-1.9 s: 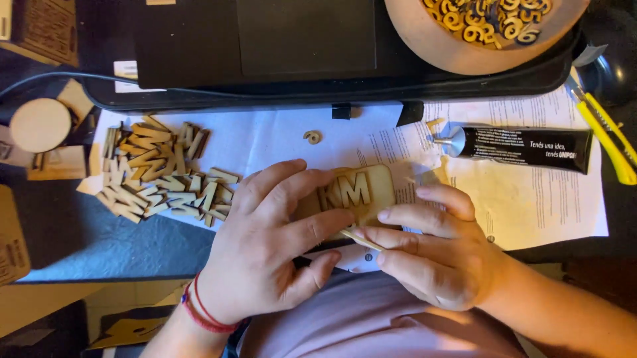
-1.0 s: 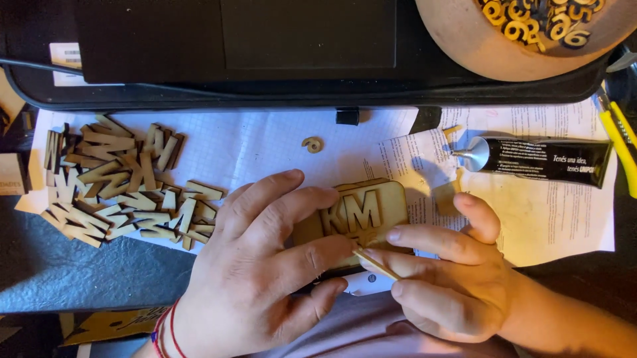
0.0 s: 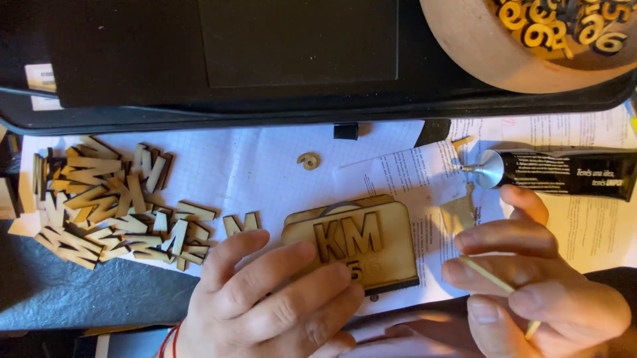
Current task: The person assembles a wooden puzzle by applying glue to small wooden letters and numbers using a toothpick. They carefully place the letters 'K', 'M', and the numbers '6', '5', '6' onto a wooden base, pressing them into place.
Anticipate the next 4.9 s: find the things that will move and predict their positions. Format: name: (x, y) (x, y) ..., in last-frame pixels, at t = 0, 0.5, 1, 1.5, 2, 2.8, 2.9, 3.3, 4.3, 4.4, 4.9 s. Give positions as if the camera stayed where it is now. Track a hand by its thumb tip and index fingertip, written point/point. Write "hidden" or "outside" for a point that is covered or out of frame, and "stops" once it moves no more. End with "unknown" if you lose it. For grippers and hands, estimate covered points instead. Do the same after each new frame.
thin wooden toothpick: (501, 284) (489, 289) (491, 294) (487, 296) (488, 299) (594, 317) outside outside (480, 155) (483, 155) (565, 137)
left hand: (352, 342)/(361, 297) (356, 315)/(362, 266) (350, 281)/(366, 282) (346, 296)/(368, 280) (331, 301)/(345, 304) (280, 266)/(300, 246) (281, 206)/(317, 183) (315, 180)/(315, 175) (195, 312)/(210, 295) (193, 312)/(217, 295) (242, 315)/(267, 284)
right hand: (491, 295)/(530, 304) (511, 300)/(500, 310) (516, 290)/(481, 318) (492, 292)/(471, 318) (494, 281)/(464, 304) (576, 338)/(623, 337) (612, 274)/outside outside (462, 179)/(518, 189) (462, 181)/(517, 189) (604, 108)/(569, 122)

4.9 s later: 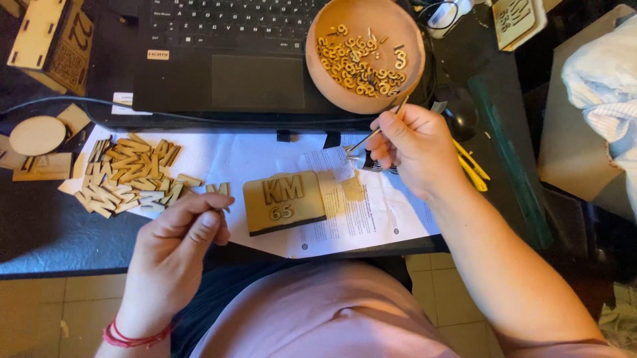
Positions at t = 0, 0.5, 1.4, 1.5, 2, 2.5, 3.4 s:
thin wooden toothpick: (376, 131) (397, 134) (356, 166) (355, 164) (380, 167) (356, 169) (387, 156)
small wooden number 6: hidden hidden (251, 213) (252, 214) (253, 219) (252, 222) (258, 225)
left hand: (213, 215)/(230, 202) (279, 220)/(279, 214) (251, 223)/(250, 205) (251, 224)/(250, 207) (253, 230)/(248, 212) (252, 234)/(247, 216) (260, 237)/(255, 219)
right hand: (382, 115)/(378, 126) (413, 121)/(398, 129) (362, 176)/(357, 171) (362, 174)/(356, 169) (377, 170)/(377, 162) (364, 179)/(361, 174) (386, 160)/(384, 150)

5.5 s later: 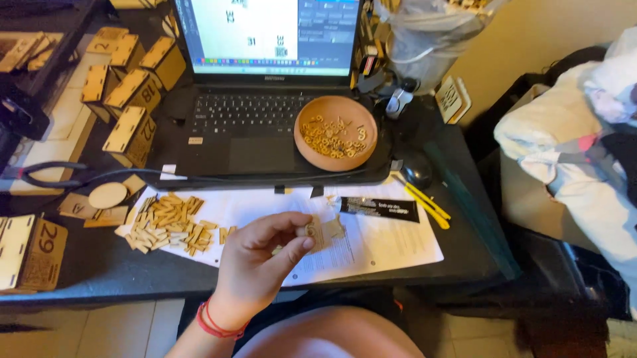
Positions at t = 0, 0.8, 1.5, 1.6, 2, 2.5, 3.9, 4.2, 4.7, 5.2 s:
thin wooden toothpick: hidden (411, 251) (401, 233) (404, 226) (463, 233) (462, 244) (378, 247) (382, 248) stops
small wooden number 6: (310, 230) (333, 251) (378, 258) (378, 258) (378, 258) (381, 255) (324, 244) (332, 245) (334, 243) (338, 249)
left hand: (310, 243)/(308, 223) (328, 256)/(331, 239) (316, 252)/(319, 253) (307, 276)/(311, 275) (362, 282)/(371, 271) (376, 261)/(382, 250) (326, 253)/(327, 233) (327, 252)/(332, 235) (333, 255)/(330, 234) (336, 264)/(331, 239)

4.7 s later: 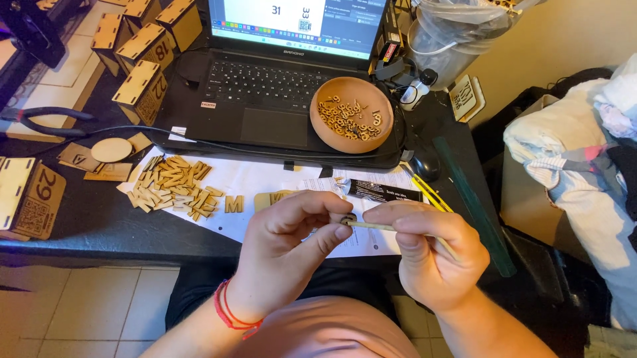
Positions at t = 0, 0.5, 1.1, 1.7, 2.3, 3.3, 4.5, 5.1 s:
thin wooden toothpick: (400, 230) (405, 230) (402, 237) (411, 236) (412, 232) (403, 230) (408, 234) (398, 245)
small wooden number 6: (348, 220) (352, 226) (352, 229) (352, 231) (353, 235) (350, 237) (352, 238) (351, 242)
left hand: (347, 232)/(347, 210) (349, 241)/(347, 215) (350, 238)/(347, 229) (348, 239)/(346, 224) (346, 247)/(350, 219) (343, 247)/(352, 224) (344, 249)/(351, 225) (349, 258)/(347, 233)
right hand: (408, 235)/(402, 224) (412, 234)/(406, 225) (410, 242)/(403, 230) (418, 241)/(412, 232) (419, 235)/(412, 228) (414, 234)/(410, 225) (413, 238)/(408, 230) (403, 249)/(399, 241)

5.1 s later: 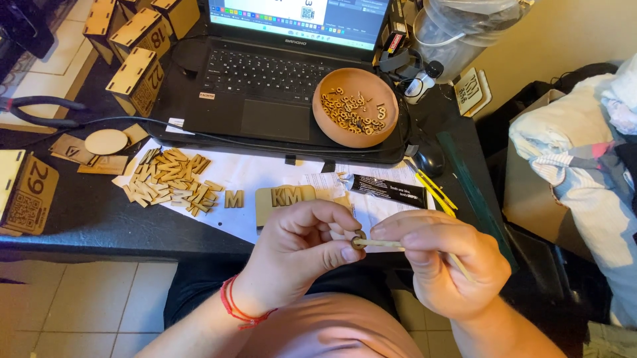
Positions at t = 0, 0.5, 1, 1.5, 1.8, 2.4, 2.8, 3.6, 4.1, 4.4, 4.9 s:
thin wooden toothpick: (410, 245) (418, 243) (390, 212) (380, 210) (384, 209) (384, 211) (384, 211) (330, 206) (333, 205) (334, 201) (324, 240)
small wooden number 6: (358, 241) (357, 240) (296, 211) (297, 211) (299, 213) (301, 215) (301, 212) (298, 203) stops
left hand: (356, 256)/(355, 230) (357, 255)/(350, 229) (294, 221)/(295, 207) (288, 211)/(283, 217) (291, 211)/(286, 215) (293, 213)/(299, 211) (300, 210)/(300, 207) (290, 213)/(295, 204) (291, 213)/(302, 207) (285, 217)/(291, 213) (294, 206)/(299, 206)
right hand: (416, 250)/(411, 241) (425, 249)/(420, 240) (395, 209)/(387, 208) (381, 211)/(377, 208) (384, 209)/(380, 208) (384, 211)/(379, 209) (383, 211)/(378, 210) (334, 219)/(335, 214) (335, 213)/(334, 207) (335, 206)/(334, 205) (332, 248)/(325, 243)

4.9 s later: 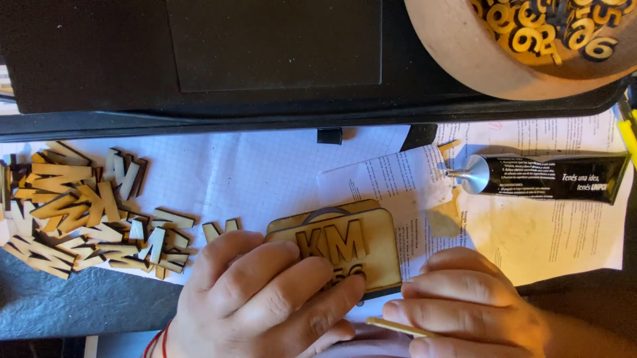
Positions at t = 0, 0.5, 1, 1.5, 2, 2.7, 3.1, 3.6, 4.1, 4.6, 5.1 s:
thin wooden toothpick: (410, 329) (410, 305) (433, 291) (429, 289) (435, 288) (363, 287) (389, 288) (372, 286) (458, 280) (443, 276) (437, 278)
left hand: (354, 318)/(360, 282) (353, 290)/(358, 280) (355, 339)/(366, 279) (356, 301)/(366, 273) (343, 330)/(344, 245) (346, 316)/(336, 220) (339, 338)/(350, 276) (343, 327)/(350, 273) (338, 335)/(348, 297) (348, 331)/(360, 285) (347, 326)/(359, 285)
right hand: outside/(413, 343) (441, 356)/(425, 324) (452, 314)/(460, 315) (457, 321)/(457, 310) (458, 318)/(453, 311) (390, 253)/(373, 252) (432, 284)/(418, 311) (413, 283)/(388, 302) (444, 295)/(459, 303) (444, 294)/(448, 294) (440, 291)/(441, 296)

